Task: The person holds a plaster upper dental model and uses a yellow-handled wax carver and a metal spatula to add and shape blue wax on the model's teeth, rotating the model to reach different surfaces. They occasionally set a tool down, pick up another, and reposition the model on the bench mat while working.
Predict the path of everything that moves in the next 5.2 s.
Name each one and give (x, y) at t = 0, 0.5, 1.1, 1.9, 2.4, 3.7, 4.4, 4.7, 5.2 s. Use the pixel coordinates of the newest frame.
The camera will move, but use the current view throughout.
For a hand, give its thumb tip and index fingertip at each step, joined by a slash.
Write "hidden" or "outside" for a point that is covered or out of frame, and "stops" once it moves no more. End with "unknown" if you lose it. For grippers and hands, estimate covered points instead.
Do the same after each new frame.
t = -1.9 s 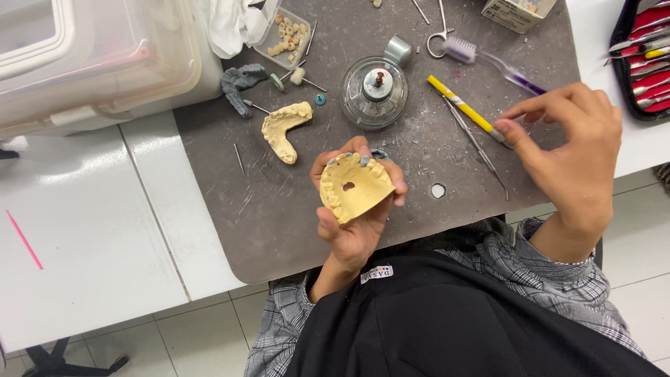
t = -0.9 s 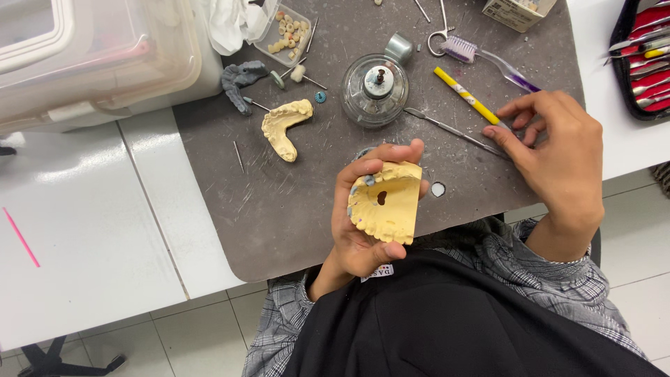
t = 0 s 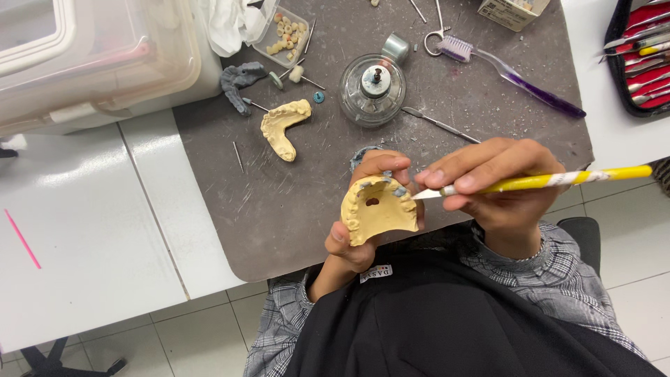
yellow plaster upper dental model with blue wax: (378, 207) (375, 209) (376, 208) (371, 202) (374, 208) (390, 225) stops
yellow-handled wax carver: (536, 182) (545, 200) (540, 203) (501, 176) (510, 183) (504, 203) (508, 210) (508, 202) (510, 212)
left hand: (333, 223)/(400, 163) (308, 220)/(402, 174) (309, 234)/(404, 173) (314, 183)/(400, 164) (313, 198)/(404, 173) (349, 261)/(398, 189) (345, 256)/(399, 191) (341, 252)/(401, 191) (348, 256)/(404, 195)
right hand: (454, 200)/(474, 175) (448, 209)/(469, 188) (436, 208)/(458, 189) (445, 202)/(464, 173) (449, 207)/(466, 179) (453, 211)/(476, 190) (453, 211)/(478, 193) (450, 208)/(477, 188) (450, 213)/(471, 200)

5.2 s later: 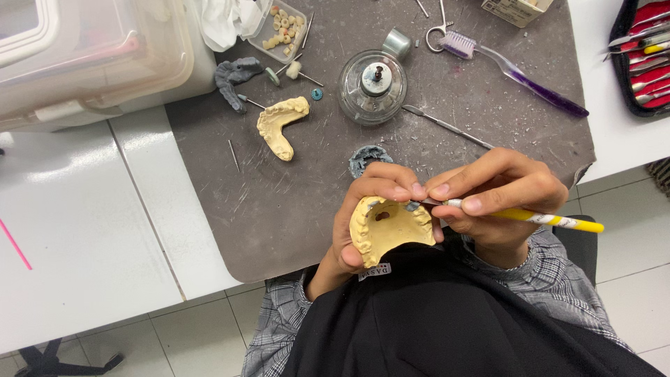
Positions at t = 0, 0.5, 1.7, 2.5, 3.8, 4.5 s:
yellow-handled wax carver: (511, 213) (509, 219) (509, 256) (500, 264) stops
left hand: (347, 257)/(403, 194) (351, 261)/(403, 193) (397, 288)/(386, 203) (405, 289)/(385, 211) (381, 279)/(383, 202) (384, 268)/(379, 199)
right hand: (449, 213)/(471, 200) (449, 211)/(474, 198) (432, 222)/(458, 217) (415, 225)/(446, 217) (416, 224)/(441, 217) (422, 219)/(450, 217)

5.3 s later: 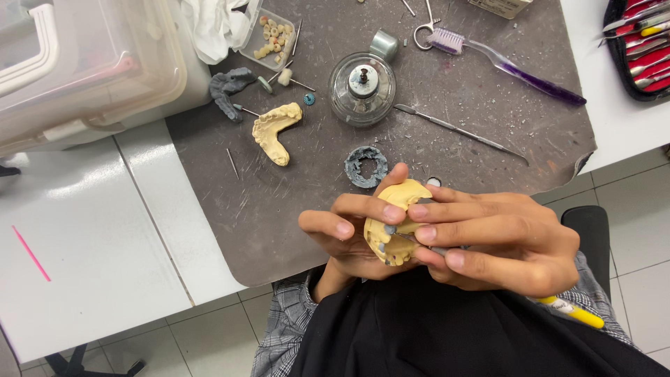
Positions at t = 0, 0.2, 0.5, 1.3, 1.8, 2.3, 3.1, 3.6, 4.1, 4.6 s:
yellow plaster upper dental model with blue wax: (395, 221) (398, 219) (396, 219) (398, 211) (385, 200) (384, 193) (380, 196) (380, 196) (377, 199) (361, 186)
yellow-handled wax carver: (508, 281) (512, 279) (509, 279) (504, 271) (513, 199) (508, 194) (528, 147) (525, 151) (524, 143) (500, 158)
left hand: (423, 260)/(353, 222) (419, 262)/(353, 218) (412, 259)/(357, 222) (417, 255)/(363, 219) (357, 243)/(379, 158) (354, 228)/(379, 153) (326, 206)/(389, 157) (323, 200)/(391, 165) (315, 202)/(388, 172) (377, 192)/(376, 130)
right hand: (423, 258)/(454, 246) (426, 259)/(457, 246) (433, 253)/(451, 245) (424, 240)/(450, 234) (451, 200)/(487, 168) (435, 193)/(467, 157) (449, 153)/(480, 138) (453, 162)/(480, 138) (462, 168)/(472, 142) (445, 159)/(461, 142)

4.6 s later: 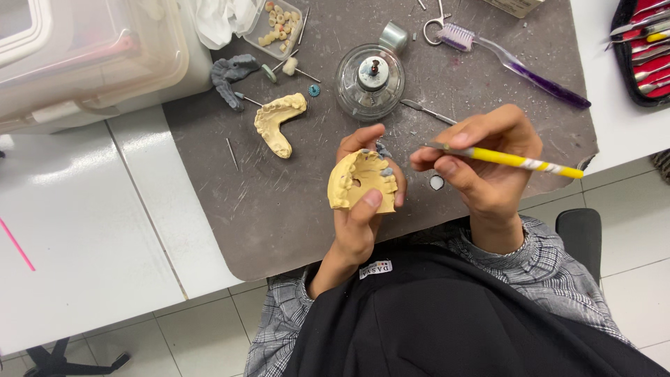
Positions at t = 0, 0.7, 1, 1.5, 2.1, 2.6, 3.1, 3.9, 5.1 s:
yellow-handled wax carver: (502, 158) (507, 182) (504, 189) (507, 183) (511, 184) (511, 184) (504, 206) (491, 231) (492, 231)
left hand: (378, 189)/(378, 126) (363, 172)/(348, 141) (362, 173)/(352, 143) (366, 172)/(363, 143) (370, 172)/(374, 144) (372, 172)/(375, 144) (395, 185)/(354, 154) (384, 185)/(345, 172) (382, 181)/(348, 168)
right hand: (447, 157)/(463, 141) (443, 189)/(463, 168) (434, 193)/(447, 179) (433, 195)/(452, 175) (432, 198)/(449, 180) (432, 197)/(446, 181) (446, 184)/(481, 168) (419, 201)/(444, 196) (418, 196)/(440, 193)

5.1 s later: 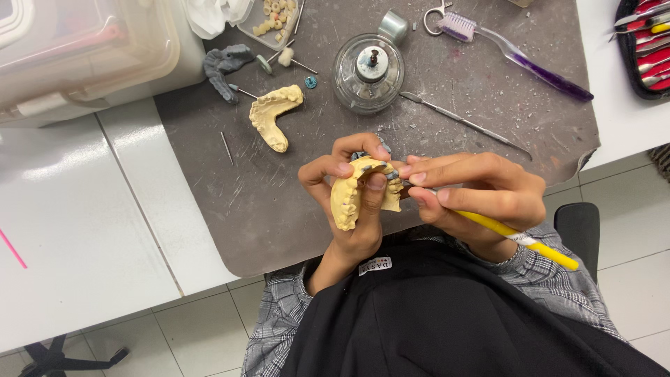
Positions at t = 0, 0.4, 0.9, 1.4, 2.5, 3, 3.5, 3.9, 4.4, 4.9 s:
yellow plaster upper dental model with blue wax: (362, 190) (362, 192) (363, 192) (360, 190) (360, 190) (361, 189) (360, 190) (359, 191) (351, 181) (345, 172)
yellow-handled wax carver: (492, 225) (490, 228) (491, 228) (492, 231) (493, 228) (493, 227) (494, 229) (492, 230) (567, 123) (456, 72)
left hand: (381, 175)/(347, 162) (380, 176)/(344, 170) (378, 175)/(344, 171) (376, 177)/(341, 166) (375, 177)/(340, 165) (378, 175)/(343, 164) (376, 175)/(341, 164) (376, 175)/(341, 166) (367, 166)/(337, 141) (358, 156)/(335, 136)
right hand: (417, 191)/(440, 187) (421, 192)/(443, 190) (418, 196)/(439, 190) (417, 191)/(438, 192) (411, 194)/(434, 188) (412, 193)/(435, 190) (414, 190)/(435, 189) (414, 197)/(434, 191) (489, 134)/(505, 124) (505, 76)/(526, 50)

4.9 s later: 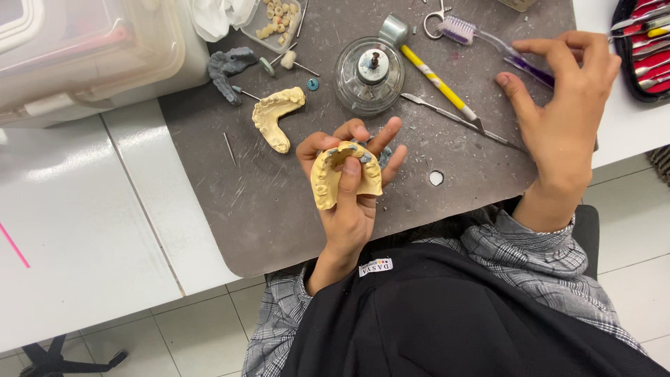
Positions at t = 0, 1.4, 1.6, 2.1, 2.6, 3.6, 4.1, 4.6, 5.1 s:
yellow plaster upper dental model with blue wax: (345, 174) (344, 173) (342, 176) (360, 194) (366, 198) (374, 178) (376, 196) (375, 199) (373, 202)
metal wax spatula: (466, 124) (466, 124) (466, 124) (466, 124) (466, 124) (464, 121) (472, 132) (537, 120) (559, 143)
purple toothbrush: (515, 57) (468, 170) (542, 61) (525, 57) stops
left hand: (358, 158)/(335, 138) (354, 158)/(336, 138) (352, 160)/(332, 139) (363, 176)/(375, 157) (373, 180)/(383, 168) (368, 228)/(344, 145) (391, 255)/(342, 174) (386, 253)/(342, 176) (361, 243)/(359, 162)
right hand: (504, 80)/(524, 54) (464, 167)/(470, 159) (550, 99)/(551, 76) (461, 154)/(479, 131) (477, 136)/(477, 118) (477, 137)/(493, 110) (483, 141)/(497, 127) (508, 117)/(525, 103) (534, 156)/(581, 129)

